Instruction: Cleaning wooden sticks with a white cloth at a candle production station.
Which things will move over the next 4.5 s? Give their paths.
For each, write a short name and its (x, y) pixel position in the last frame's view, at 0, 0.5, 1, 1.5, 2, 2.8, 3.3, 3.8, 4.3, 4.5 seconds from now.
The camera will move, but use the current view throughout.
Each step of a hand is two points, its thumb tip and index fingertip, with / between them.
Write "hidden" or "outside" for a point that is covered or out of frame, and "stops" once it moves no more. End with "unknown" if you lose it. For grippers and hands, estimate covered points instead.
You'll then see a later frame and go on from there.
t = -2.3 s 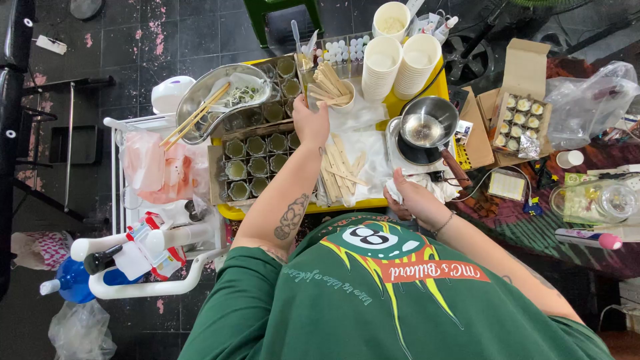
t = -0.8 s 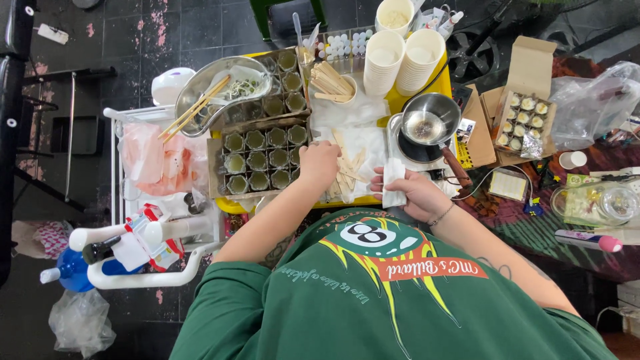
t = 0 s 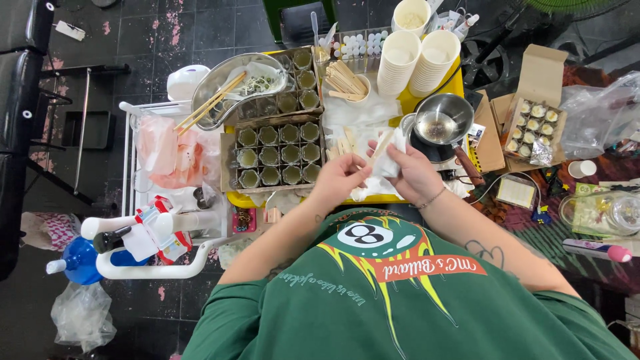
white cloth: (388, 157) (397, 163) (421, 151) (386, 169) (381, 177) (402, 181) (402, 174) (400, 179) stops
flat wooden stick: (378, 152) (385, 178) (391, 183) (364, 176) (358, 168) (340, 76) hidden hidden hidden hidden
flat wooden stick: hidden hidden hidden hidden hidden hidden hidden (358, 155) (359, 151) (358, 133)
left hand: (370, 172)/(366, 171) (381, 185)/(378, 190) (385, 191)/(389, 185) (379, 204)/(372, 160) (368, 173)/(368, 169) (335, 78)/(332, 79) (341, 138)/(354, 139) (348, 147)/(350, 149) (344, 149)/(353, 146) (349, 136)/(352, 133)
right hand: (391, 146)/(381, 136) (424, 125)/(409, 154) (449, 120)/(418, 145) (367, 189)/(377, 186) (368, 195)/(365, 189) (393, 174)/(381, 171) (396, 163)/(383, 163) (396, 165)/(382, 166) (392, 169)/(379, 169) (393, 164)/(380, 163)

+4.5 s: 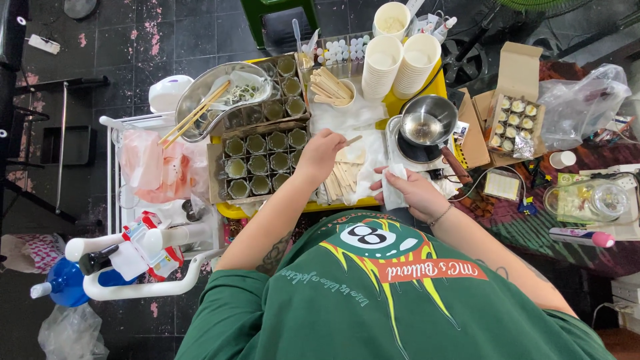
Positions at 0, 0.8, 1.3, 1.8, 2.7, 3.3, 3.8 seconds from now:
white cloth: (394, 186) (393, 167) (427, 137) (415, 150) (372, 180) (381, 178) (392, 168)
flat wooden stick: (350, 142) (378, 180) (393, 178) (382, 187) (358, 174) (354, 171) (380, 164)
left hand: (341, 146)/(344, 142) (376, 184)/(377, 196) (379, 196)/(379, 208) (382, 189)/(385, 198) (360, 187)/(363, 163) (340, 170)/(338, 165) (364, 176)/(367, 178)
right hand: (388, 172)/(375, 171) (407, 139)/(381, 146) (446, 110)/(427, 125) (405, 140)/(407, 166) (357, 188)/(362, 197) (369, 185)/(377, 195) (432, 140)/(396, 155)

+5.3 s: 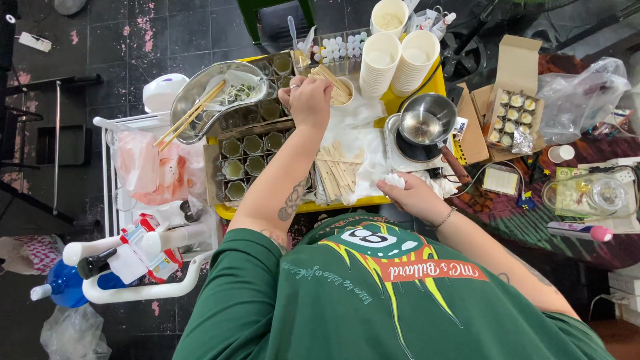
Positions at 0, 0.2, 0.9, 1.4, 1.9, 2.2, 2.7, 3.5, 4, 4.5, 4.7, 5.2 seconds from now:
white cloth: (394, 181) (395, 181) (392, 177) (381, 164) (415, 144) (418, 142) (408, 146) (381, 182) (395, 177) (389, 177) (388, 178) (396, 180)
flat wooden stick: hidden hidden (350, 155) (361, 167) (381, 177) (384, 174) (377, 182) (352, 132) (324, 78) hidden hidden hidden
left hand: (330, 85)/(329, 88) (335, 96)/(335, 87) (339, 155)/(342, 153) (355, 173)/(360, 161) (372, 183)/(377, 191) (381, 176)/(385, 178) (381, 193)/(368, 180) (335, 122)/(335, 117) (328, 88)/(323, 89) (338, 148)/(339, 143) (338, 132)/(335, 116) (348, 112)/(351, 99)
right hand: (380, 186)/(388, 197) (381, 186)/(388, 196) (379, 181)/(385, 190) (398, 138)/(373, 140) (436, 113)/(417, 147) (452, 115)/(412, 145) (423, 144)/(397, 161) (396, 157)/(377, 193) (412, 153)/(389, 187) (404, 152)/(383, 186) (401, 154)/(381, 187) (407, 157)/(389, 189)

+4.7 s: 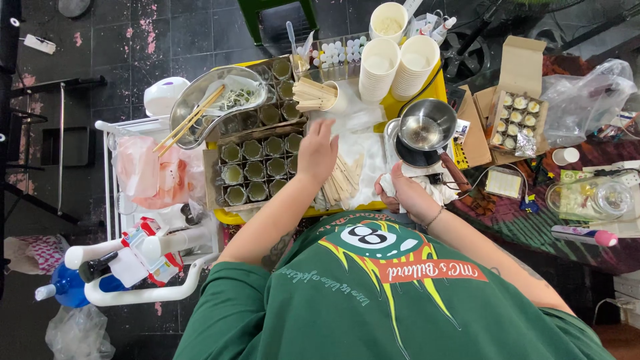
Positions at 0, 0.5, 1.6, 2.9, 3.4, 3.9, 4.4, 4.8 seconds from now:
paper cup of wooden sticks: (322, 96) (337, 96) (338, 91) (345, 80) (338, 88) stops
flat wooden stick: hidden hidden hidden hidden hidden hidden (327, 133) (332, 100)
left hand: (336, 138)/(333, 122) (346, 118)/(349, 105) (337, 94)/(325, 92) (349, 82)/(322, 72) (326, 87)/(306, 82) (346, 192)/(346, 179) (335, 125)/(334, 116) (341, 101)/(335, 94)
right hand: (399, 160)/(379, 193) (405, 163)/(387, 195) (405, 163)/(388, 194) (400, 166)/(386, 194) (401, 162)/(387, 192) (387, 166)/(379, 192) (389, 170)/(381, 194) (393, 169)/(383, 193)

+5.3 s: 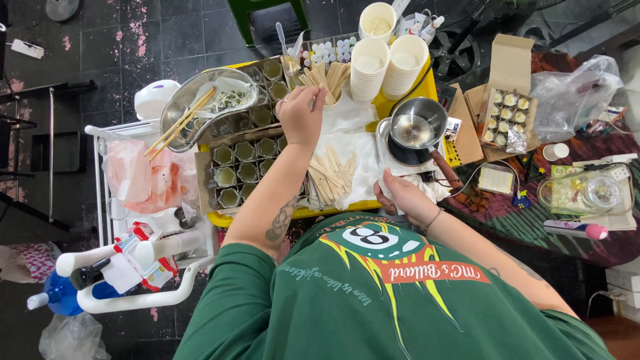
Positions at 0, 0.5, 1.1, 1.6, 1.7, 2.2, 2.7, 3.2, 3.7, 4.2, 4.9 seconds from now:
white cloth: (385, 189) (386, 167) (386, 175) (389, 174) (389, 175) (388, 174) (402, 173) (389, 173) (395, 171) (396, 173) (399, 168)
flat wooden stick: (316, 99) (356, 161) (356, 173) (361, 178) (361, 179) (371, 188) (342, 191) (347, 192) (349, 194) stops
left hand: (325, 91)/(320, 92) (344, 162)/(342, 158) (339, 162)/(336, 160) (338, 164)/(339, 164) (342, 169)/(339, 166) (343, 176)/(339, 164) (342, 178)/(351, 163) (348, 180)/(355, 161) (348, 181)/(358, 162) (352, 181)/(362, 165) (352, 180)/(363, 165)
right hand: (385, 172)/(377, 194) (363, 174)/(357, 180) (363, 181)/(356, 188) (369, 181)/(361, 189) (367, 183)/(361, 192) (374, 180)/(372, 193) (372, 180)/(369, 176) (362, 180)/(362, 174) (368, 176)/(366, 174) (369, 180)/(369, 178) (371, 175)/(369, 173)

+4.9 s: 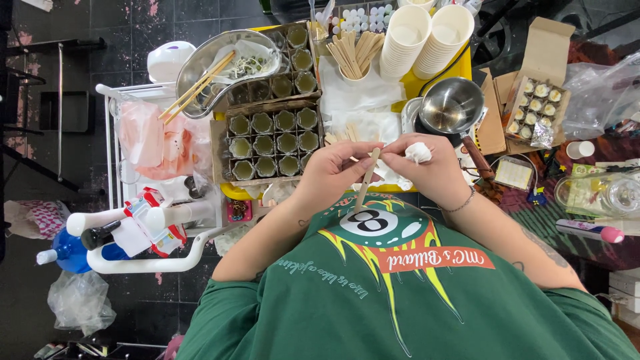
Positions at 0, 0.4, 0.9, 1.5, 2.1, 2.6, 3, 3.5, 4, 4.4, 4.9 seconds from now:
white cloth: (418, 153) (416, 149) (408, 160) (405, 163) (406, 163) (405, 164) (397, 160) (401, 163) (385, 153) (394, 130) (414, 139)
flat wooden stick: (367, 178) (332, 86) (323, 53) (330, 47) (335, 49) (334, 57) hidden hidden hidden hidden hidden
flat wooden stick: hidden hidden hidden hidden hidden hidden hidden (355, 142) (350, 144) (377, 149) (386, 174)
left hand: (368, 162)/(380, 147) (315, 82)/(314, 76) (321, 57)/(317, 57) (321, 50)/(324, 42) (327, 49)/(326, 40) (319, 49)/(322, 35) (342, 150)/(345, 141) (348, 144)/(348, 141) (346, 142)/(348, 135) (368, 167)/(372, 168) (382, 178)/(385, 180)
right hand: (388, 159)/(386, 157) (391, 153)/(390, 159) (387, 164)/(385, 168) (385, 168)/(382, 172) (386, 168)/(383, 173) (385, 170)/(382, 174) (386, 163)/(377, 156) (394, 159)/(382, 159) (382, 147)/(369, 132) (402, 116)/(381, 117) (436, 111)/(412, 144)

